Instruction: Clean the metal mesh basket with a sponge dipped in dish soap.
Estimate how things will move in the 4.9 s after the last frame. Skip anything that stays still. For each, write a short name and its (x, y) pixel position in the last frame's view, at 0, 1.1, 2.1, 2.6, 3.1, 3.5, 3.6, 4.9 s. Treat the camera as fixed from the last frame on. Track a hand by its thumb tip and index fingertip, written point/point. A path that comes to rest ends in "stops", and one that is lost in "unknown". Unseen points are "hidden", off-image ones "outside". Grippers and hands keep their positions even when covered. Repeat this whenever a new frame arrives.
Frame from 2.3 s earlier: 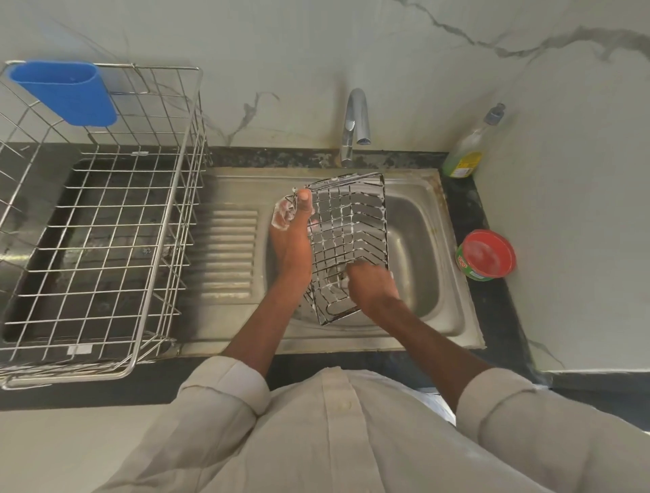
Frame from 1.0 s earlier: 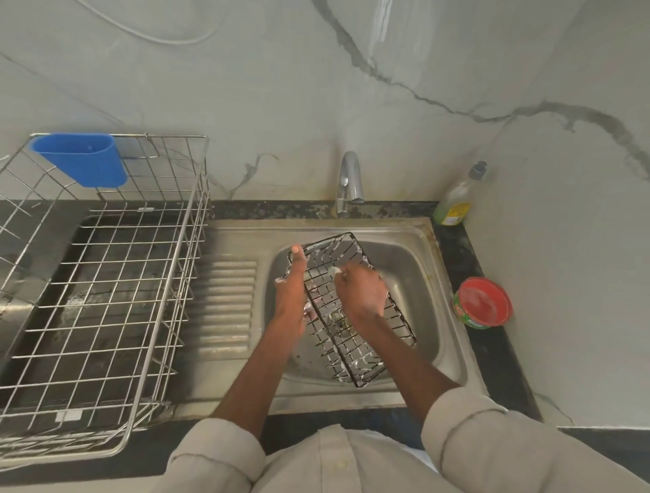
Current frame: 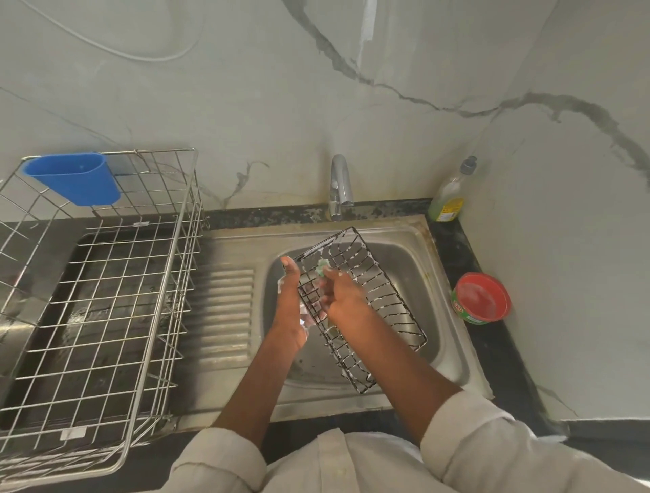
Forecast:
black wire mesh basket: (362, 303) (345, 312) (333, 304) (342, 302) (339, 298) (347, 291) (353, 291) (372, 284)
small green sponge: (323, 267) (335, 252) (347, 270) (362, 282) (383, 296) (387, 303) (392, 303) (475, 301)
left hand: (293, 255)/(318, 271) (297, 246)/(294, 267) (298, 240)/(281, 258) (302, 242)/(286, 260) (298, 245)/(280, 263) (317, 249)/(300, 266) (322, 250)/(302, 264) (373, 264)/(328, 249)
right hand: (321, 269)/(320, 274) (344, 262)/(341, 263) (354, 274)/(355, 271) (370, 294)/(369, 293) (392, 307)/(388, 301) (393, 315)/(388, 310) (399, 319)/(395, 314) (408, 222)/(388, 239)

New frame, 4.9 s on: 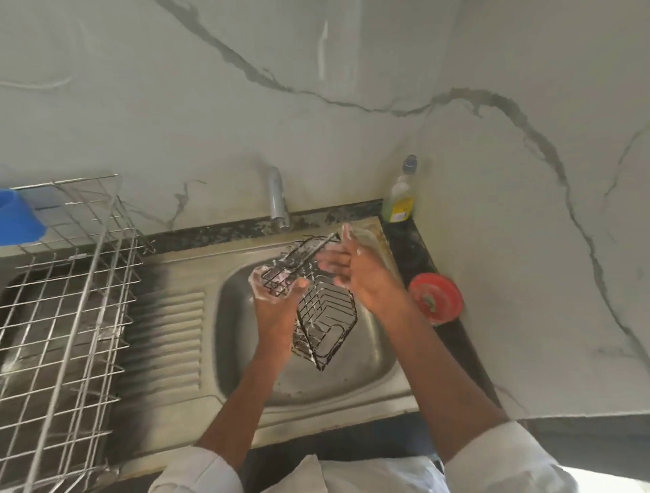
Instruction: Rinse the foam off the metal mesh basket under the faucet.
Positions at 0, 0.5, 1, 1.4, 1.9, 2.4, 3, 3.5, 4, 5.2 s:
black wire mesh basket: (313, 300) (300, 308) (303, 281) (311, 292) (319, 299) (321, 296) (319, 299) (317, 299) (291, 297) (275, 309)
left hand: (310, 279)/(267, 267) (267, 255)/(269, 264) (276, 223)/(277, 235) (265, 241)/(284, 254) (303, 246)/(297, 253) (300, 242)/(300, 250) (302, 259)/(303, 264) (293, 242)/(294, 245) (295, 285)/(282, 264) (268, 314)/(253, 275)
right hand: (341, 232)/(326, 251) (323, 269)/(317, 266) (327, 258)/(323, 257) (332, 268)/(330, 266) (340, 281)/(334, 278) (337, 283)/(331, 280) (331, 285)/(326, 282) (333, 281)/(324, 277) (310, 276)/(299, 274) (284, 257)/(278, 255)

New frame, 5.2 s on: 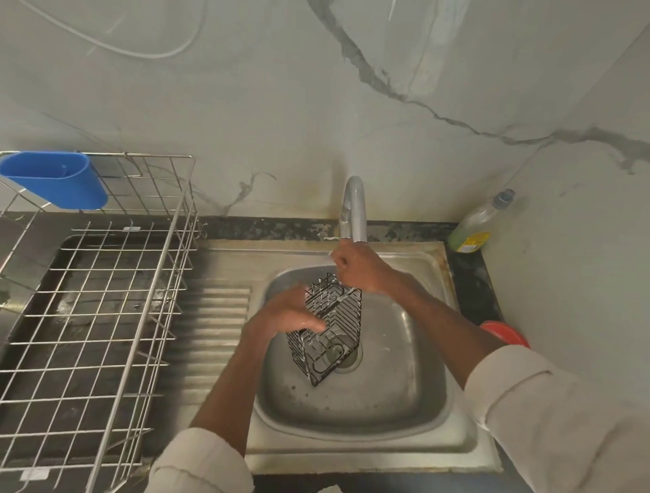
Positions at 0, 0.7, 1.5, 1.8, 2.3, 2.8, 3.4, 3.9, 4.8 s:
black wire mesh basket: (327, 327) (346, 297) (385, 312) (367, 319) (362, 302) (352, 303) (342, 304) (387, 313) (350, 304)
left hand: (321, 333)/(307, 285) (320, 303)/(345, 258) (359, 262)/(370, 256) (341, 264)/(352, 255) (335, 259)/(350, 282) (332, 255)/(326, 266) (307, 257)/(313, 266) (360, 254)/(371, 266) (314, 262)/(320, 270)
right hand: (346, 274)/(342, 273) (363, 306)/(349, 258) (384, 300)/(399, 274) (359, 279)/(376, 282) (378, 281)/(373, 284) (370, 286)/(376, 270) (344, 291)/(362, 302) (389, 291)/(405, 317) (368, 285)/(376, 264)

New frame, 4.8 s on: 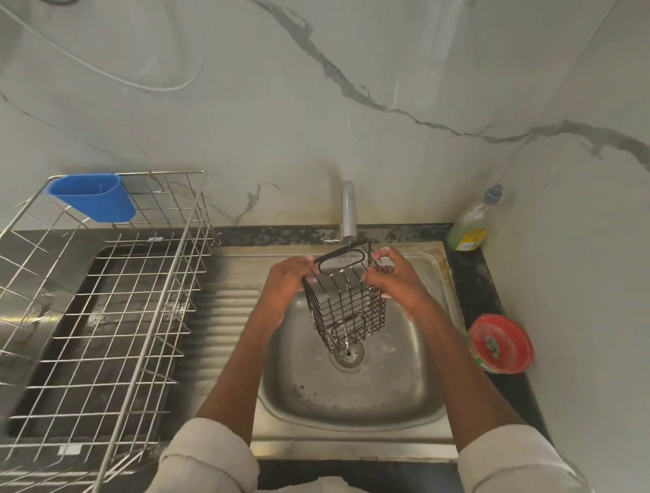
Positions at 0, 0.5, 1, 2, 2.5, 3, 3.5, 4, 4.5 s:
black wire mesh basket: (345, 297) (331, 324) (344, 316) (352, 310) (353, 311) (347, 310) (362, 307) (366, 314) (341, 316)
left hand: (311, 259)/(317, 267) (304, 278)/(312, 286) (324, 263)/(325, 273) (336, 261)/(331, 263) (335, 269)/(328, 271) (340, 266)/(327, 263) (360, 257)/(342, 253) (367, 265)/(341, 258) (336, 274)/(298, 267)
right hand: (361, 278)/(368, 259) (340, 257)/(330, 254) (342, 251)/(338, 259) (381, 252)/(375, 257) (378, 252)/(373, 254) (359, 275)/(368, 259) (379, 277)/(375, 273) (391, 279)/(384, 275) (362, 279)/(353, 275)

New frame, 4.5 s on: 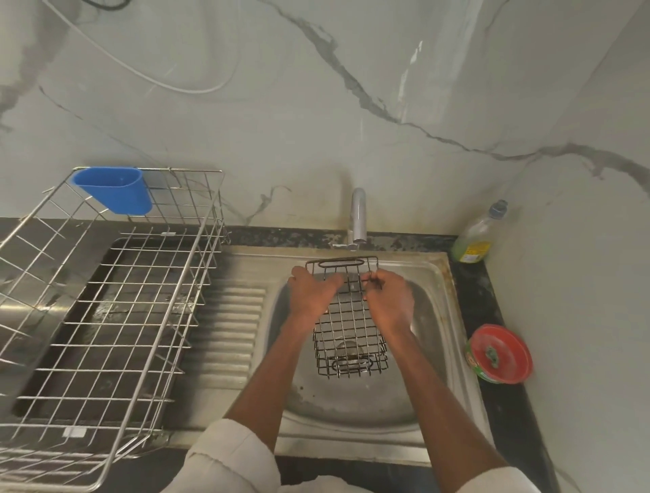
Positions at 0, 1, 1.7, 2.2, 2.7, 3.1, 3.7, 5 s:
black wire mesh basket: (346, 317) (338, 311) (359, 317) (346, 304) (352, 307) (352, 305) (341, 282) (336, 295)
left hand: (343, 276)/(306, 268) (319, 275)/(323, 285) (338, 270)/(345, 283) (325, 270)/(331, 281) (331, 274)/(336, 283) (333, 262)/(342, 274) (314, 271)/(298, 249) (295, 278)/(299, 274)
right hand: (368, 282)/(360, 278) (365, 274)/(359, 256) (369, 275)/(393, 264) (351, 270)/(366, 256) (357, 296)/(373, 268) (364, 288)/(374, 264) (354, 261)/(350, 249) (367, 267)/(365, 268)

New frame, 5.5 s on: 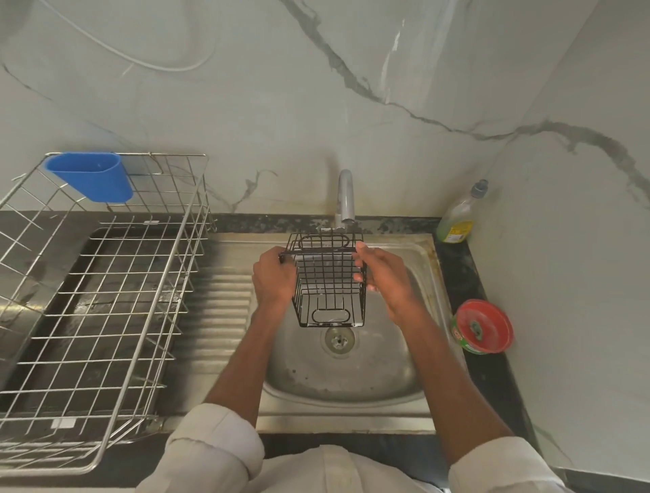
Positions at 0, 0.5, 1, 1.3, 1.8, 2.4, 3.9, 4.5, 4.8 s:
black wire mesh basket: (327, 278) (338, 277) (357, 277) (356, 277) (344, 269) (345, 264) (332, 274) (354, 282) (347, 289)
left hand: (284, 260)/(295, 263) (301, 255)/(307, 255) (324, 266)/(330, 246) (318, 257)/(316, 260) (306, 251)/(306, 256) (307, 250)/(305, 253) (346, 284)/(304, 265) (372, 289)/(328, 269) (356, 279)/(317, 271)
right hand: (359, 242)/(352, 254) (368, 245)/(366, 264) (386, 248)/(382, 266) (385, 243)/(379, 264) (372, 236)/(368, 247) (378, 237)/(373, 245) (359, 242)/(357, 227) (381, 264)/(376, 248) (381, 270)/(376, 250)

